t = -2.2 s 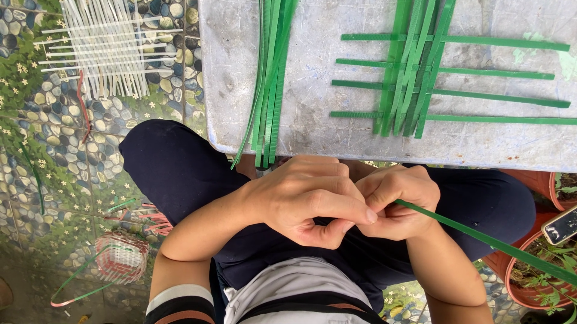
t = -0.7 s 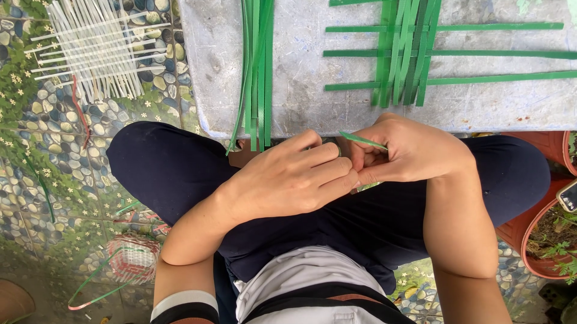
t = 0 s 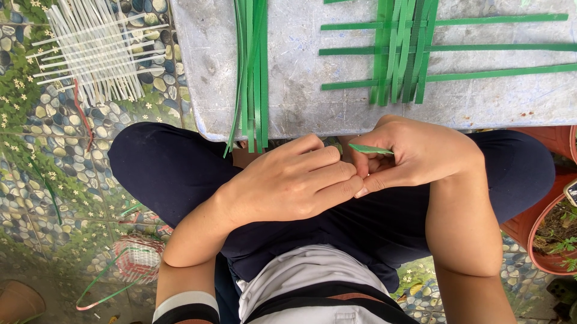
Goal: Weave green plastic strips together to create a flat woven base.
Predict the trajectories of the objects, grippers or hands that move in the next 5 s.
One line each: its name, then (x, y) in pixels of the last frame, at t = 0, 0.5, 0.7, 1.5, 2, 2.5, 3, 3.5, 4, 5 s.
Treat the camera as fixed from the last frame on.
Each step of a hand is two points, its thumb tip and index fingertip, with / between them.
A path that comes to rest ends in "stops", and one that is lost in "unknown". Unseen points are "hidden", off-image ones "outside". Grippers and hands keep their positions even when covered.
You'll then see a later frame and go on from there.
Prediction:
single green plastic strip: (377, 150) (372, 164) (373, 165) (375, 173) (371, 177) (356, 186) (363, 177) (352, 182) (356, 179) (352, 197)
left hand: (360, 177)/(343, 182) (360, 182)/(363, 180) (360, 185)/(354, 187) (358, 186)/(349, 194) (357, 194)/(356, 202) (367, 206)/(357, 205) (355, 192)/(344, 201) (352, 200)/(332, 208) (347, 200)/(351, 201) (360, 207)/(349, 213)
right hand: (355, 195)/(373, 184) (353, 193)/(379, 179) (354, 198)/(377, 182) (356, 201)/(370, 190) (356, 215)/(371, 199) (355, 217)/(374, 196) (357, 219)/(370, 200) (354, 222)/(365, 205) (355, 207)/(378, 195) (356, 230)/(364, 221)

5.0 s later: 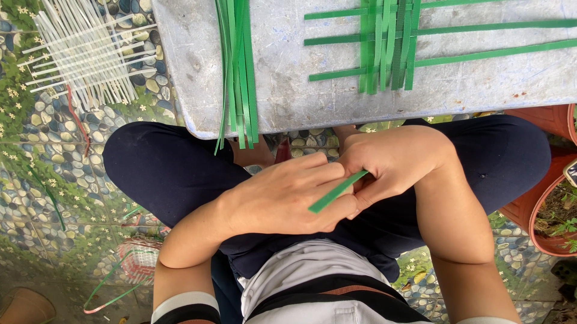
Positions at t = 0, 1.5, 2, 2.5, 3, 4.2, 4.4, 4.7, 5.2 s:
single green plastic strip: (343, 187) (353, 172) (349, 185) (346, 180) (347, 175) (351, 175) (348, 177) (346, 171) (342, 204)
left hand: (350, 197)/(339, 204) (344, 186)/(346, 186) (351, 196)/(346, 194) (349, 189)/(342, 191) (344, 186)/(335, 192) (359, 187)/(356, 193) (360, 186)/(359, 191) (350, 185)/(349, 190) (357, 212)/(342, 217)
right hand: (348, 221)/(356, 211) (347, 206)/(368, 183) (348, 206)/(368, 194) (350, 210)/(359, 201) (347, 203)/(372, 185) (351, 199)/(364, 192) (349, 201)/(370, 186) (348, 207)/(368, 184) (347, 228)/(362, 205)

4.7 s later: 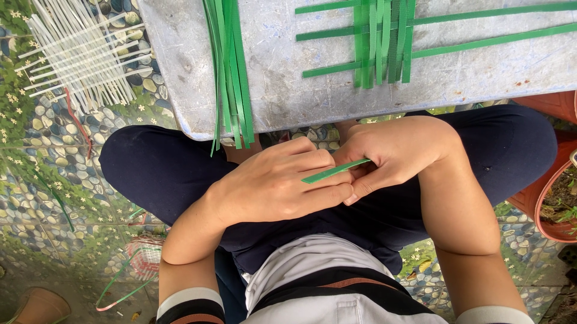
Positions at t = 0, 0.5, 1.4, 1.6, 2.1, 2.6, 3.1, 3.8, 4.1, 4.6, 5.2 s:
single green plastic strip: (343, 168) (340, 201) (345, 184) (340, 195) (349, 181) (376, 147) (382, 127) (389, 123) (396, 114) (367, 151) (368, 145)
left hand: (345, 183)/(345, 188) (353, 211)/(339, 215) (333, 196)/(324, 203) (341, 205)/(321, 213) (343, 202)/(334, 205) (347, 187)/(359, 187) (355, 169)/(360, 169) (351, 161)/(365, 162) (345, 155)/(356, 155) (348, 181)/(345, 181) (352, 182)/(358, 179)
right hand: (345, 205)/(366, 181) (345, 226)/(360, 202) (338, 216)/(376, 193) (341, 221)/(374, 196) (342, 215)/(381, 187) (345, 187)/(370, 181) (348, 168)/(360, 165) (344, 163)/(359, 161) (338, 160)/(351, 159) (339, 188)/(346, 179) (350, 184)/(359, 171)

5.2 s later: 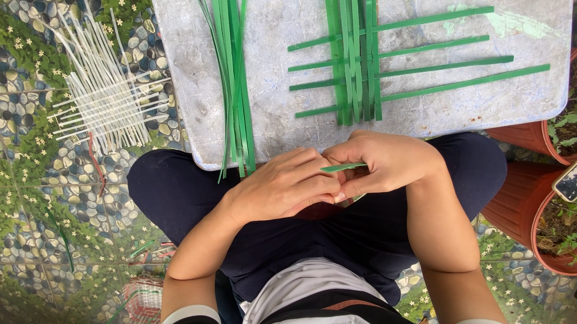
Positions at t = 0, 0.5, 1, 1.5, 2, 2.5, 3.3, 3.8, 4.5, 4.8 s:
single green plastic strip: (348, 167) (347, 172) (350, 147) (350, 145) (357, 142) (362, 139) (346, 137) (345, 136) (348, 133) (348, 132)
left hand: (335, 196)/(340, 193) (333, 196)/(340, 200) (321, 170)/(339, 173) (323, 167)/(339, 167) (326, 165)/(343, 167) (325, 167)/(337, 166) (318, 160)/(321, 158) (316, 159)/(317, 156) (320, 162)/(318, 161) (321, 160)/(316, 162)
right hand: (335, 199)/(343, 189) (334, 205)/(339, 191) (330, 169)/(336, 172) (326, 166)/(336, 171) (330, 162)/(341, 167) (328, 161)/(342, 165) (325, 157)/(335, 161) (326, 156)/(334, 160) (329, 161)/(336, 163) (329, 159)/(337, 161)

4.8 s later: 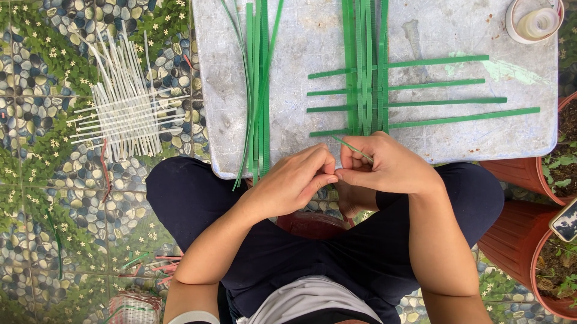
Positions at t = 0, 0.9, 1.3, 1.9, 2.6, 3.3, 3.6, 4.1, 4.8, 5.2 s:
single green plastic strip: (359, 151) (368, 147) (367, 148) (365, 142) (339, 146) (338, 148) (352, 147) (366, 155) (368, 153) (373, 154)
left hand: (333, 175)/(328, 176) (334, 172)/(338, 172) (335, 171)/(335, 168) (324, 161)/(333, 159) (315, 168)/(315, 166) (313, 169)/(316, 166) (321, 162)/(323, 163) (328, 165)/(333, 158) (327, 160)/(332, 154) (323, 154)/(323, 152)
right hand: (340, 175)/(348, 177) (335, 171)/(346, 171) (333, 169)/(342, 169) (327, 154)/(323, 146) (318, 161)/(319, 164) (320, 162)/(319, 166) (324, 154)/(320, 160) (330, 153)/(324, 154) (333, 152)/(326, 152) (335, 150)/(329, 151)

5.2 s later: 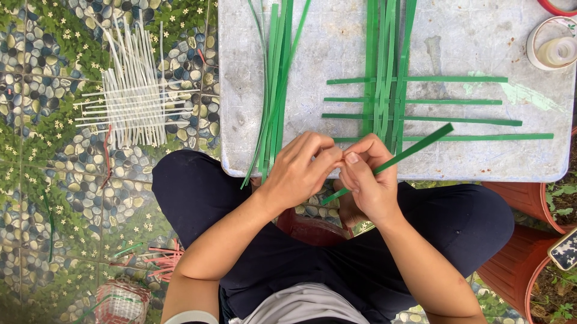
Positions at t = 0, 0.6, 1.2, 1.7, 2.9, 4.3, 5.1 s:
single green plastic strip: (389, 163) (430, 157) (405, 148) (409, 151) (376, 200) (367, 204) (370, 195)
left hand: (341, 158)/(340, 156) (348, 155)/(354, 141) (355, 172)/(367, 155) (355, 180)/(352, 166) (362, 245)/(336, 220) (334, 291)/(325, 218) (337, 257)/(329, 210)
right hand: (352, 155)/(345, 156) (360, 154)/(374, 159) (344, 151)/(356, 150) (343, 161)/(359, 165) (326, 220)/(345, 214) (327, 216)/(346, 215) (327, 218)/(353, 210)

